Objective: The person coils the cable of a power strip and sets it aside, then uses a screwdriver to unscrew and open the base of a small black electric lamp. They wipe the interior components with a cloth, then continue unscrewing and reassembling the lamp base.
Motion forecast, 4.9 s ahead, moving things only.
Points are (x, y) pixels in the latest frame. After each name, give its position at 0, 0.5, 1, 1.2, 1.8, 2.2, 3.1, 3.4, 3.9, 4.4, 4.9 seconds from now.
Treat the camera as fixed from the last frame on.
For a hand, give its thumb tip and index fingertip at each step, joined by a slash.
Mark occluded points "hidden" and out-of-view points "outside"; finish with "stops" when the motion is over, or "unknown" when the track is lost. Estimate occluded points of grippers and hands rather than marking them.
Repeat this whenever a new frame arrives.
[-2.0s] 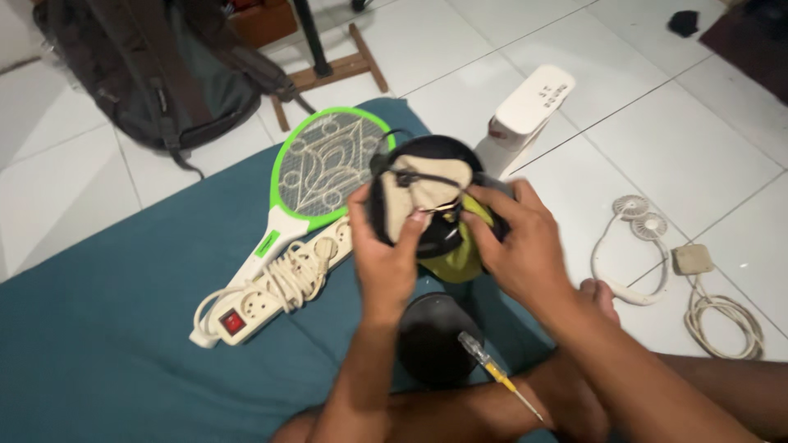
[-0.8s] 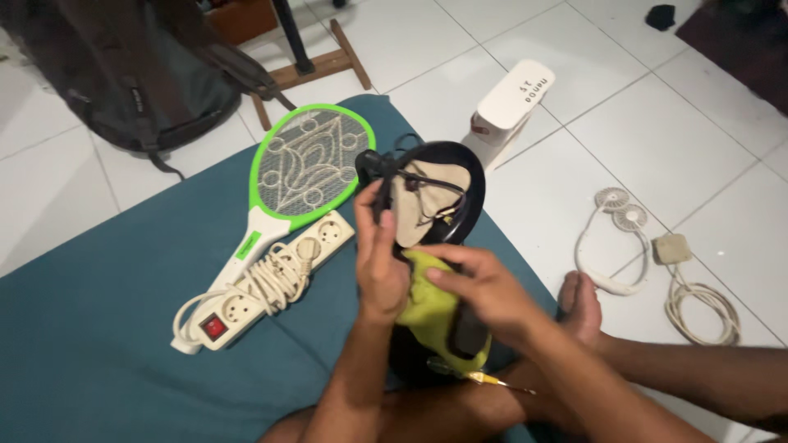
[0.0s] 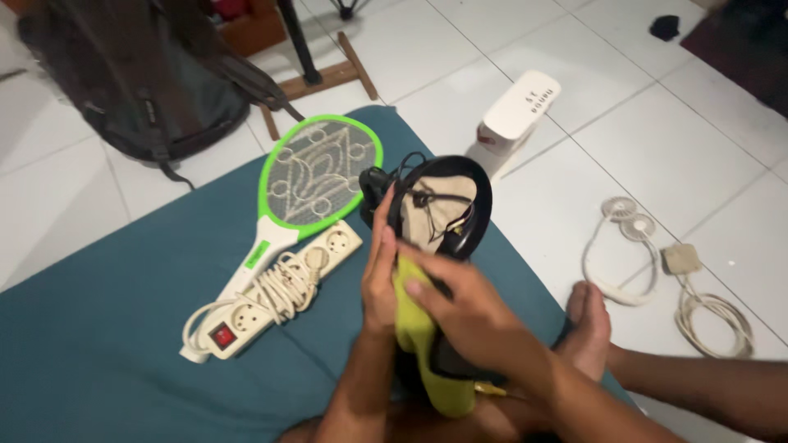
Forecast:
small black desk lamp: (437, 209) (422, 210) (408, 221) (416, 220) (419, 223) (444, 235) (415, 274) (394, 301) (362, 279) (362, 295) (373, 287)
yellow-green cleaning cloth: (431, 338) (431, 305) (455, 259) (467, 282) (480, 270) (520, 291) (464, 300) (418, 316) (408, 344) (422, 317) (442, 306)
left hand: (387, 225)/(399, 183) (387, 225)/(392, 185) (384, 218)/(396, 192) (389, 219)/(398, 194) (434, 233)/(437, 205) (484, 268)/(485, 234) (373, 353)/(391, 323) (344, 397)/(365, 369) (363, 286)/(345, 278) (370, 293)/(356, 290) (380, 292)/(359, 282)
right hand: (413, 281)/(397, 246) (428, 283)/(429, 263) (434, 208)/(415, 188) (470, 208)/(453, 188) (474, 213)/(457, 201) (537, 241)/(520, 235) (468, 190)/(446, 220) (413, 239)/(400, 259) (375, 320)/(376, 308) (368, 265)/(360, 231) (398, 291)/(378, 245)

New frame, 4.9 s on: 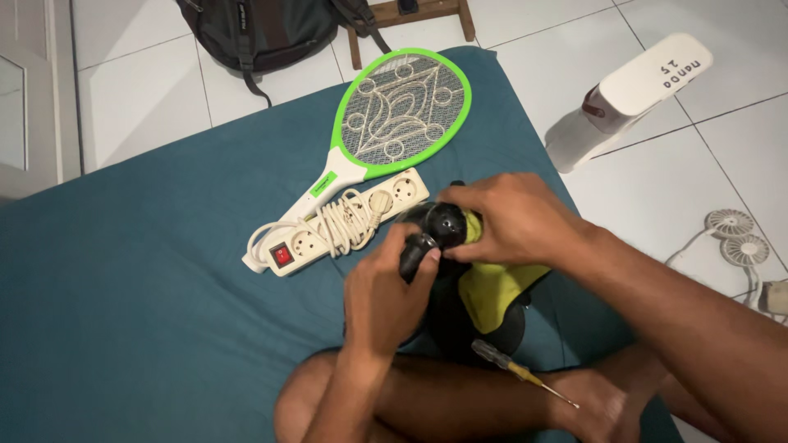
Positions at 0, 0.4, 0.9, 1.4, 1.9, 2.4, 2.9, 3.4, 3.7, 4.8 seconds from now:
small black desk lamp: (428, 244) (436, 247) (434, 251) (439, 251) (442, 247) (453, 219) (440, 220) (444, 226) (449, 219) (452, 209)
yellow-green cleaning cloth: (495, 281) (501, 277) (502, 278) (506, 273) (504, 271) (504, 270) (488, 276) (461, 284) (456, 294) (469, 314)
left hand: (435, 251)/(416, 236) (438, 260)/(426, 242) (432, 261)/(417, 257) (434, 258)/(425, 251) (438, 253)/(426, 242) (428, 240)/(418, 229) (438, 231)/(423, 226) (438, 227)/(429, 226) (435, 218)/(428, 225) (441, 206)/(437, 214)
right hand: (452, 254)/(443, 203) (464, 254)/(463, 203) (467, 256)/(468, 205) (486, 247)/(486, 203) (485, 239)/(486, 196) (433, 249)/(434, 214) (457, 214)/(454, 203) (469, 227)/(479, 206) (460, 235)/(468, 225) (430, 230)/(427, 219)

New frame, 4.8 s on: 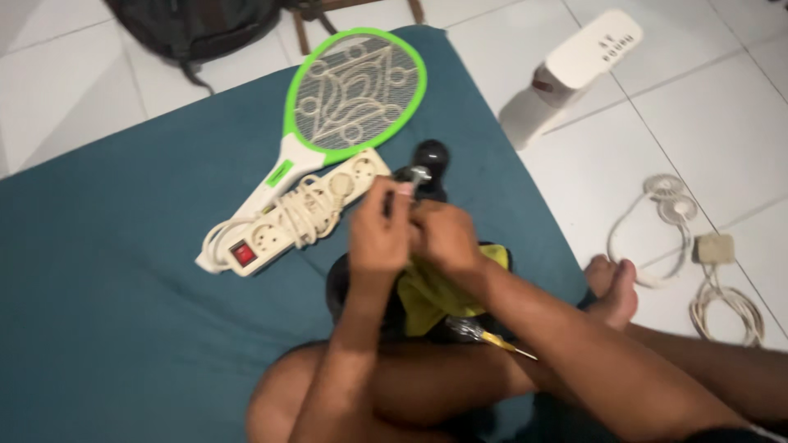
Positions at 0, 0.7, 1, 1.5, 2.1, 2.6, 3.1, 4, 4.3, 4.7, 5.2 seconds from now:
small black desk lamp: (416, 191) (400, 206) (403, 206) (404, 206) (404, 208) (407, 204) (405, 206) (383, 225) (378, 213) (368, 209) (375, 167)
yellow-green cleaning cloth: (441, 293) (440, 286) (445, 282) (442, 281) (444, 278) (446, 267) (446, 268) (510, 256) (530, 241) (508, 242) (508, 242)
yellow screwdriver with clear handle: (490, 337) (490, 337) (490, 337) (490, 337) (490, 337) (490, 337) (490, 337) (490, 337) (490, 337) (476, 334) (564, 258)
left hand: (405, 188)/(402, 197) (383, 183)/(386, 199) (387, 183)/(390, 199) (392, 186)/(392, 199) (395, 185)/(396, 200) (396, 190)/(396, 202) (398, 188)/(398, 200) (412, 184)/(390, 128) (415, 116)/(391, 106) (347, 239)/(330, 184) (362, 242)/(338, 182)
right hand: (396, 214)/(393, 203) (407, 219)/(375, 196) (412, 214)/(389, 199) (419, 208)/(403, 192) (428, 204)/(418, 188) (432, 194)/(421, 177) (428, 192)/(420, 175) (527, 185)/(525, 178) (586, 185)/(610, 155) (454, 332)/(456, 320) (516, 226)/(516, 217)

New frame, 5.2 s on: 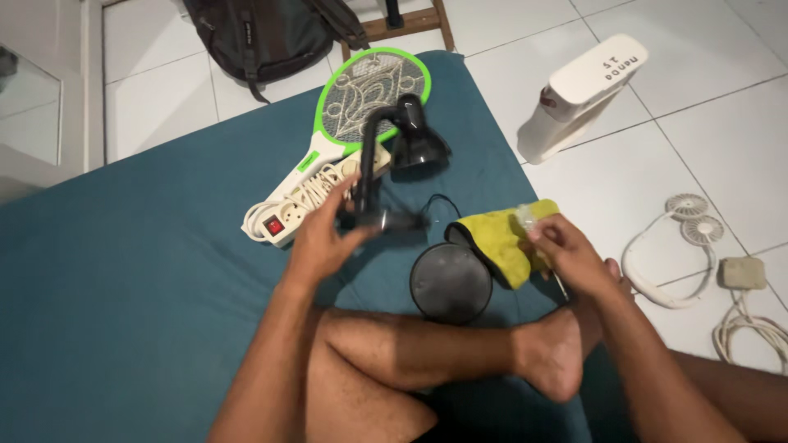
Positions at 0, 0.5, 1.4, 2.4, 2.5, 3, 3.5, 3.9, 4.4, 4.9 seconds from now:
small black desk lamp: (388, 166) (406, 137) (424, 129) (417, 125) (416, 122) (397, 118) (393, 119) (396, 120) (366, 147) (354, 147)
yellow-green cleaning cloth: (502, 240) (535, 217) (525, 224) stops
round black base cover: (451, 283) (451, 283) (468, 202) (420, 138) (418, 137) (397, 123) (389, 124) (404, 138) (392, 147) (386, 143)
yellow screwdriver with clear handle: (542, 249) (552, 213) (562, 187) (525, 133) (525, 130) (509, 103) (484, 106) (486, 121) (477, 154) (492, 126)
left hand: (372, 231)/(356, 177) (386, 118)/(375, 100) (385, 149)/(383, 123) (394, 154)/(401, 129) (393, 155)/(401, 128) (411, 166)/(406, 126) (413, 172)/(403, 130) (409, 178)/(400, 140) (395, 166)/(385, 145) (387, 162)/(378, 142)
right hand: (516, 228)/(519, 221) (533, 208)/(553, 193) (544, 219)/(548, 206) (522, 147)/(530, 122) (521, 146)/(528, 122) (505, 118)/(511, 93) (480, 116)/(489, 92) (474, 138)/(471, 123) (464, 169)/(463, 153) (522, 120)/(519, 115)

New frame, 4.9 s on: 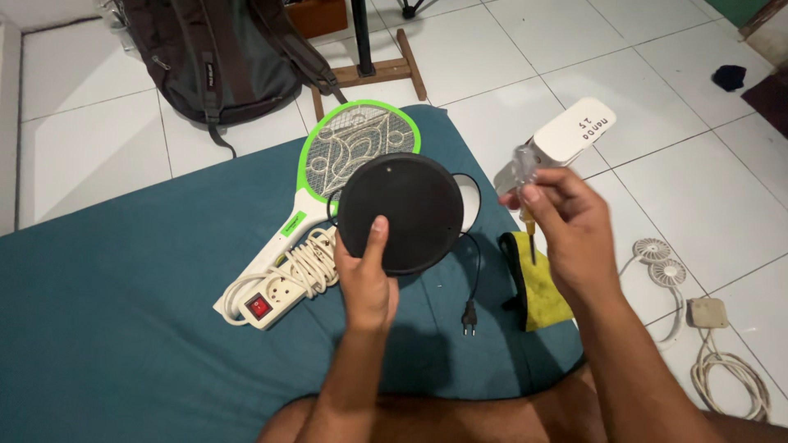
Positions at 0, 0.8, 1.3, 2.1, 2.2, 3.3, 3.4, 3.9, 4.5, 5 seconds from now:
small black desk lamp: (345, 207) (402, 210) (398, 210) (406, 210) (395, 211) (408, 208) (405, 209) (406, 208) (400, 207) (375, 204)
round black base cover: (400, 214) (458, 236) (455, 232) (456, 232) (449, 228) (460, 234) (456, 234) (458, 232) (452, 228) (435, 208)
yellow screwdriver with clear handle: (527, 203) (561, 225) (548, 224) (542, 212) (538, 212) (535, 222) (525, 218) (536, 221) (527, 211) (532, 241)
left hand: (382, 223)/(370, 200) (448, 247)/(433, 220) (442, 244)/(429, 218) (454, 250)/(427, 223) (450, 249)/(423, 221) (458, 254)/(432, 224) (456, 252)/(430, 222) (457, 249)/(434, 222) (450, 249)/(427, 215) (426, 229)/(401, 198)
right hand: (528, 184)/(523, 178) (558, 233)/(606, 215) (545, 232)/(589, 219) (577, 220)/(586, 225) (573, 210)/(584, 210) (558, 219)/(572, 242) (544, 229)/(559, 230) (534, 231)/(542, 226) (523, 225)/(527, 199) (524, 256)/(524, 258)

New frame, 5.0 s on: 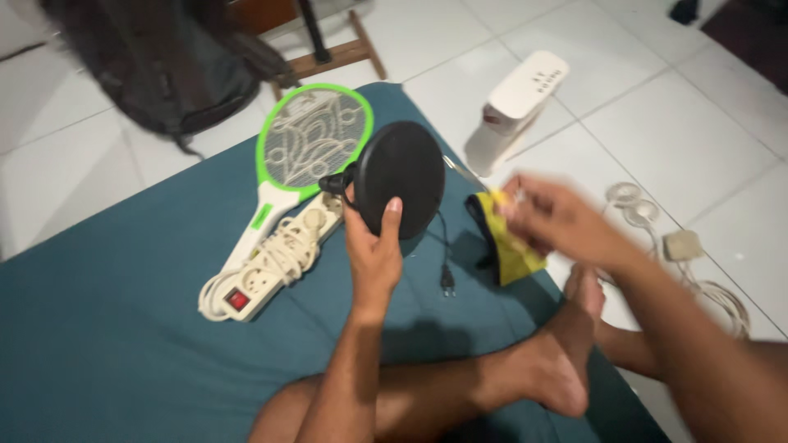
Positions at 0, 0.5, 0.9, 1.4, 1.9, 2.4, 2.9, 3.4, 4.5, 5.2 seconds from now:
small black desk lamp: (341, 185) (308, 186) (361, 172) (364, 174) (382, 180) (372, 180) (386, 193) (373, 178) (364, 170) (355, 172)
round black base cover: (400, 180) (365, 181) (409, 201) (404, 208) (415, 221) (419, 217) (442, 268) (426, 209) (412, 202) (404, 197)
yellow screwdriver with clear handle: (495, 197) (421, 252) (490, 183) (474, 181) (475, 229) (484, 220) (497, 231) (494, 204) (477, 199) (471, 195)
left hand: (393, 201)/(366, 175) (345, 202)/(332, 177) (388, 220)/(377, 178) (390, 224)/(373, 182) (397, 224)/(364, 180) (373, 214)/(359, 180) (371, 203)/(363, 175) (357, 209)/(364, 183) (411, 219)/(389, 190) (402, 216)/(382, 185)
right hand: (488, 213)/(491, 215) (407, 251)/(408, 248) (463, 200)/(458, 170) (453, 194)/(454, 174) (452, 235)/(453, 229) (467, 227)/(472, 227) (482, 250)/(480, 241) (477, 216)/(481, 218) (457, 193)/(457, 197) (449, 197)/(450, 190)

